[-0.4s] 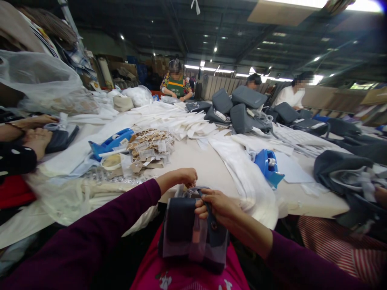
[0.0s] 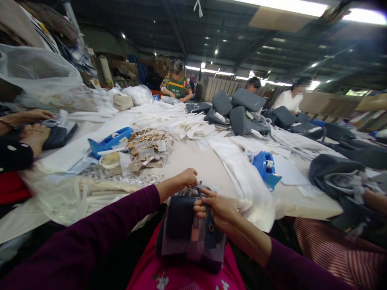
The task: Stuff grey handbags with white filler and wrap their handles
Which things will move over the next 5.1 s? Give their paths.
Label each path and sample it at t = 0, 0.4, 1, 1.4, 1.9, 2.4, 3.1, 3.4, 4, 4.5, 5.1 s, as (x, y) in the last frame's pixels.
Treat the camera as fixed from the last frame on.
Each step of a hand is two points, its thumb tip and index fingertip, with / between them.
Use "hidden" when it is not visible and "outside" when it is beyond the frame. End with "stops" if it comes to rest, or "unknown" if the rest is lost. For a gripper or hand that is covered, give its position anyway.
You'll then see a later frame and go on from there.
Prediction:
grey leather tag with strap: (207, 213) (204, 203) (201, 173) (196, 173) (193, 172) (196, 168) (195, 175) (195, 175) (196, 176) stops
left hand: (197, 186)/(200, 177) (199, 180)/(200, 178) (197, 168)/(195, 163) (195, 167)/(193, 161) (191, 167)/(196, 165) (193, 169)/(197, 169) (195, 169)/(195, 168) (195, 169)/(194, 169) (195, 169)/(195, 168) (195, 170)/(195, 169) (197, 172)/(198, 172)
right hand: (201, 200)/(198, 188) (206, 209)/(203, 194) (203, 171)/(201, 175) (198, 174)/(197, 178) (196, 175)/(195, 175) (194, 172)/(194, 170) (196, 173)/(195, 171) (194, 172)/(194, 171) (197, 172)/(196, 171) (194, 173)/(197, 174) (199, 180)/(199, 171)

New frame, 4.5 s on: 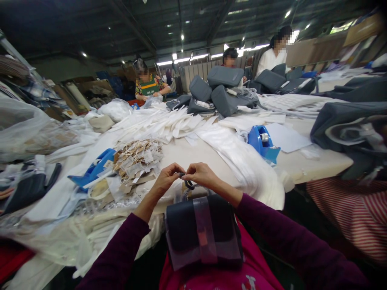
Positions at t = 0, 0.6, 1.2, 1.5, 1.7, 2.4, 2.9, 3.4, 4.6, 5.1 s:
grey leather tag with strap: (187, 180) (189, 183) (196, 192) (197, 193) (198, 193) (196, 196) (190, 189) (183, 178) (185, 183) (181, 181)
left hand: (183, 175)/(184, 174) (186, 176)/(187, 176) (180, 172)/(178, 172) (180, 173)/(178, 173) (181, 174)/(178, 173) (182, 177)/(179, 176) (180, 176)/(178, 174) (179, 174)/(177, 173) (181, 178)/(178, 175) (176, 177)/(172, 171)
right hand: (183, 179)/(187, 177) (191, 184)/(189, 174) (209, 200)/(206, 200) (216, 195)/(207, 196) (211, 192)/(207, 190) (205, 203)/(201, 194) (195, 190)/(194, 187) (183, 178)/(187, 184) (178, 179)/(182, 178) (180, 180)/(180, 178)

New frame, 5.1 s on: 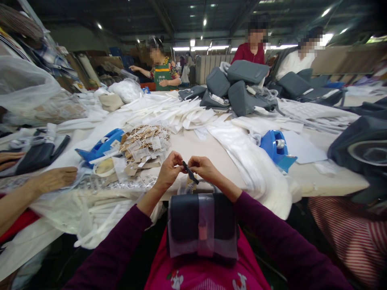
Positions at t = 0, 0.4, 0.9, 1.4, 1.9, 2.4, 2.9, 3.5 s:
grey leather tag with strap: (190, 172) (189, 172) (190, 173) (191, 169) (190, 167) (203, 162) (214, 182) (205, 214)
left hand: (186, 168)/(182, 161) (184, 167)/(180, 162) (184, 167)/(186, 162) (183, 170)/(186, 166) (179, 153)/(186, 151) (201, 176)/(204, 181) (202, 185)/(207, 190) (194, 187)/(205, 172)
right hand: (189, 171)/(189, 169) (187, 171)/(189, 170) (191, 171)/(192, 170) (196, 168)/(194, 167) (201, 173)/(195, 173) (198, 169)/(197, 169) (207, 181)/(201, 180) (211, 218)/(201, 217)

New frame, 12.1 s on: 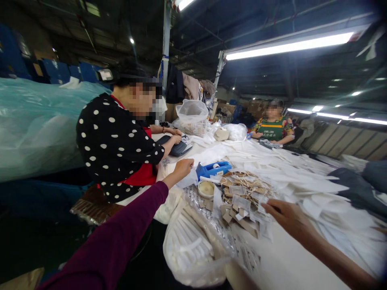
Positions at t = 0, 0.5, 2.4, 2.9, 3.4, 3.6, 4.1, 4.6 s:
white tissue sheet: (189, 176) (188, 178) hidden (184, 177) (188, 199) (200, 232) hidden outside
right hand: (263, 207)/(272, 219) (195, 171)/(196, 166) (198, 169)/(195, 164) (193, 162)/(195, 158) unknown

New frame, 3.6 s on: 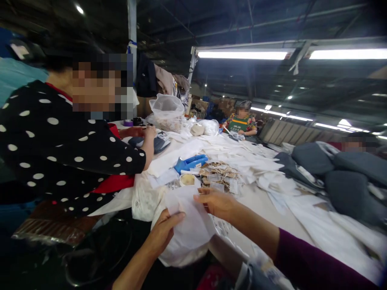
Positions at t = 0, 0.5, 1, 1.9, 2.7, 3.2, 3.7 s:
white tissue sheet: (189, 216) outside outside outside outside outside outside
left hand: (188, 214)/(190, 206) outside outside outside outside outside outside
right hand: (193, 197)/(193, 198) outside outside outside outside outside/(330, 280) outside

